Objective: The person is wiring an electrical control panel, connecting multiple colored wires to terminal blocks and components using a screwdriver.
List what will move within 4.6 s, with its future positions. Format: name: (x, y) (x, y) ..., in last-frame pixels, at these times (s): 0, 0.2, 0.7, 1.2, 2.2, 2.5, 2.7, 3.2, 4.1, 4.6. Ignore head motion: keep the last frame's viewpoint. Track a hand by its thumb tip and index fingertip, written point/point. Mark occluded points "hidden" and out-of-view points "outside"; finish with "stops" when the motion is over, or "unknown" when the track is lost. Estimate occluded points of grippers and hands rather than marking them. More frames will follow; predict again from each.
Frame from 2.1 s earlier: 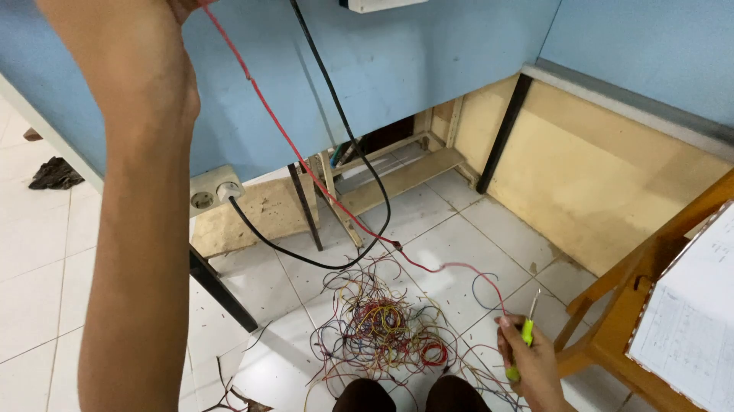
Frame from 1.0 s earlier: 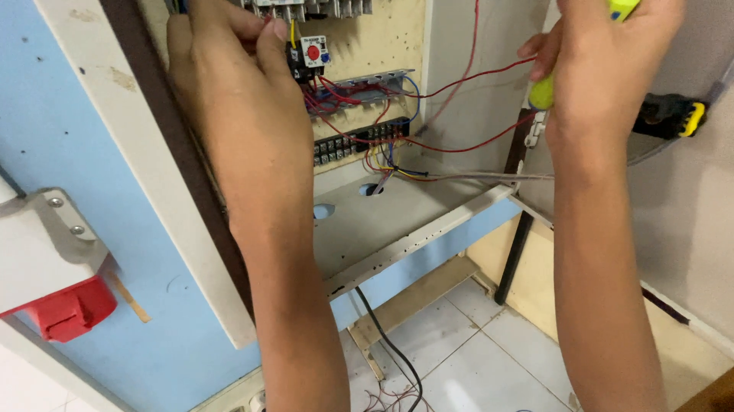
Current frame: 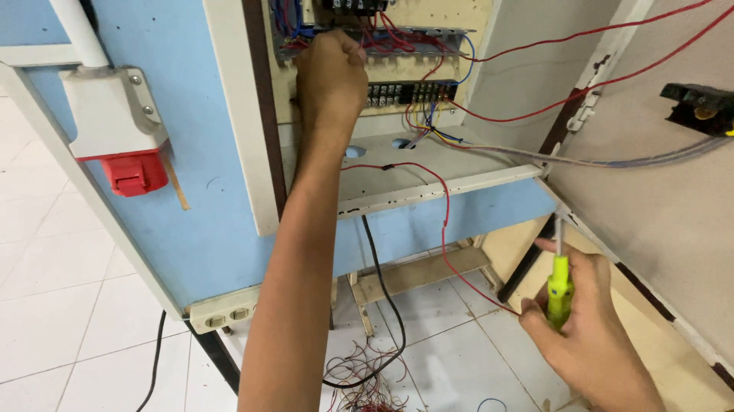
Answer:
lime-green screwdriver: (560, 275) (514, 187) (447, 52) (436, 47) (448, 43) (453, 41) (445, 45) (451, 54) (415, 46) (384, 49)
left hand: (348, 54)/(364, 61) (359, 40)/(360, 51) (366, 34)/(369, 34) (362, 38)/(365, 36) (361, 34)/(368, 34) (356, 35)/(364, 40) (358, 37)/(357, 61) (362, 37)/(359, 43) (359, 31)/(362, 25) (359, 29)/(365, 29)
right hand: (530, 303)/(540, 242) (508, 221)/(541, 163) (452, 58)/(463, 60) (442, 53)/(457, 54) unknown

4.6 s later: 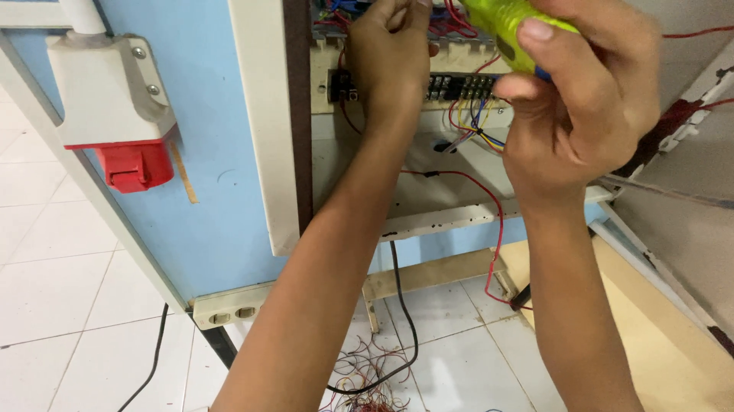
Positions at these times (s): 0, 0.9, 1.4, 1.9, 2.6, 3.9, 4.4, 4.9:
lime-green screwdriver: (499, 21) (505, 26) (522, 27) (501, 22) (468, 6) outside (505, 1) outside
left hand: outside (436, 3)/outside (435, 12)/(428, 4) outside outside outside outside (411, 8)/outside
right hand: (515, 83)/(534, 28) (526, 31)/(531, 25) (527, 45)/(548, 9) (534, 77)/(535, 9) (524, 76)/(528, 17) (544, 49)/outside (526, 44)/outside (532, 47)/outside

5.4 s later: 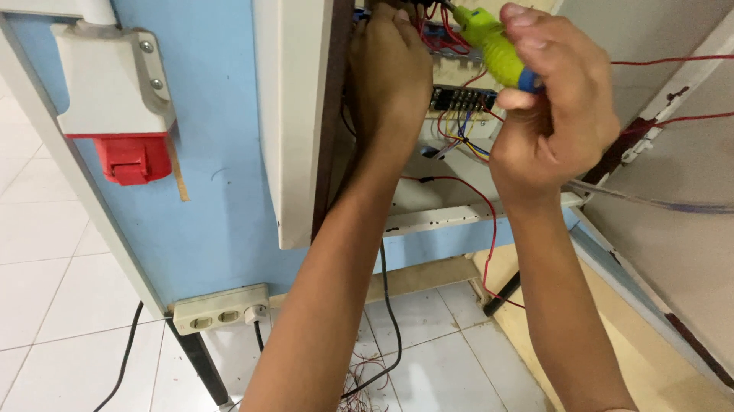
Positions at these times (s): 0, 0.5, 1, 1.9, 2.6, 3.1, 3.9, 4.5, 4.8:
lime-green screwdriver: (484, 32) (519, 42) outside hidden hidden hidden hidden hidden outside
red wire with black tape splice: (425, 180) (434, 188) (486, 209) hidden outside outside outside outside outside
left hand: (401, 12)/(407, 20) (468, 82)/(455, 90) (427, 194)/(455, 211) unknown
right hand: (528, 85)/(532, 35) (576, 102)/(599, 57) outside unknown

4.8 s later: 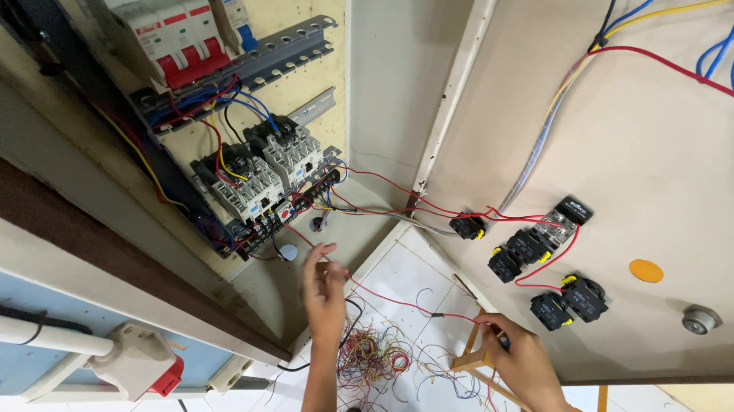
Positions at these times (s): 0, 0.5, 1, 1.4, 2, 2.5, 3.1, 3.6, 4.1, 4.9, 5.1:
lime-green screwdriver: (502, 338) (463, 326) (406, 262) (390, 200) (385, 195) (380, 202) hidden hidden hidden hidden hidden
red wire with black tape splice: (437, 315) (412, 288) (382, 209) (379, 160) (381, 160) (376, 165) (387, 178) (379, 170) (374, 164) (375, 168) (377, 173)
left hand: (334, 270)/(328, 247) (308, 215)/(304, 212) (302, 210)/(313, 205) (326, 201)/(312, 193) (348, 214)/(328, 194) (299, 211)/(303, 211) (306, 204)/(304, 203) (302, 196)/(301, 196) stops
right hand: (488, 332)/(480, 326) (446, 316)/(437, 314) (390, 252)/(383, 242) (375, 195)/(371, 184) (374, 189)/(376, 178) (371, 197)/(371, 192) (374, 217)/(382, 204) (325, 181)/(321, 169) (325, 175)/(324, 177) (306, 176)/(310, 168) (305, 179)/(311, 170)

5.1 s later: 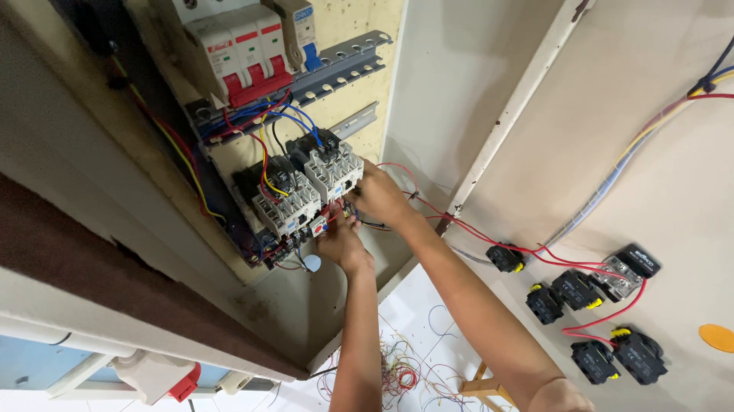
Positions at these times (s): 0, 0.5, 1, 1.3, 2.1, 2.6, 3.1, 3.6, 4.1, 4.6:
lime-green screwdriver: hidden hidden (364, 185) (364, 189) (364, 201) (363, 198) (360, 193) (362, 195) hidden hidden
red wire with black tape splice: (414, 195) (413, 202) (421, 213) (417, 222) (412, 222) (415, 221) (416, 216) (418, 217) (382, 185) (391, 182)
left hand: (336, 207)/(336, 211) (339, 215)/(339, 212) (339, 216)/(350, 211) (335, 211)/(348, 211) (335, 208)/(337, 208) (337, 208)/(339, 207) (334, 203)/(338, 204) (336, 206)/(345, 211) (344, 211)/(350, 213) (367, 182)/(375, 181)
right hand: (340, 196)/(348, 187) (346, 194)/(351, 183) (351, 187)/(349, 184) (353, 196)/(355, 196) (345, 196)/(348, 198) (345, 196)/(349, 197) (350, 187)/(350, 190) (345, 191)/(354, 191) (375, 187)/(383, 184) (390, 185)/(390, 181)

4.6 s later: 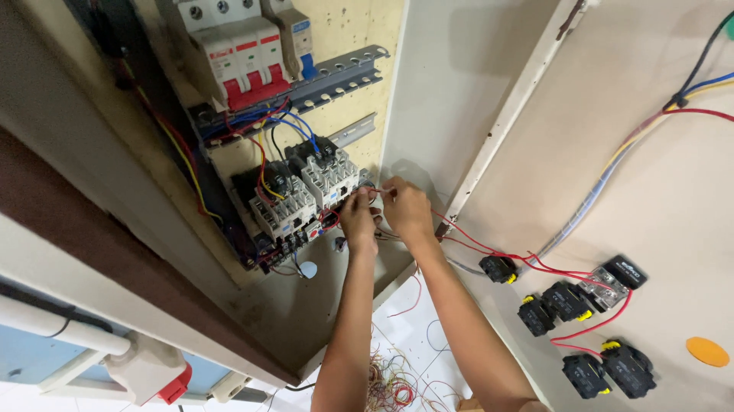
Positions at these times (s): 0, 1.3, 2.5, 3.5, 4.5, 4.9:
lime-green screwdriver: hidden (432, 271) (442, 343) (452, 290) (521, 311) (563, 324)
red wire with black tape splice: (388, 190) (400, 213) (403, 221) (420, 174) (435, 154) (446, 203)
left hand: (364, 189)/(372, 189) (384, 190)/(383, 192) (385, 195)/(386, 194) (391, 197)/(389, 176) (419, 148)/(428, 137) (539, 268)/(553, 252)
right hand: (386, 192)/(386, 189) (400, 222)/(395, 208) (432, 297)/(419, 300) (451, 228)/(442, 215) (490, 298)/(482, 303) (538, 279)/(527, 273)

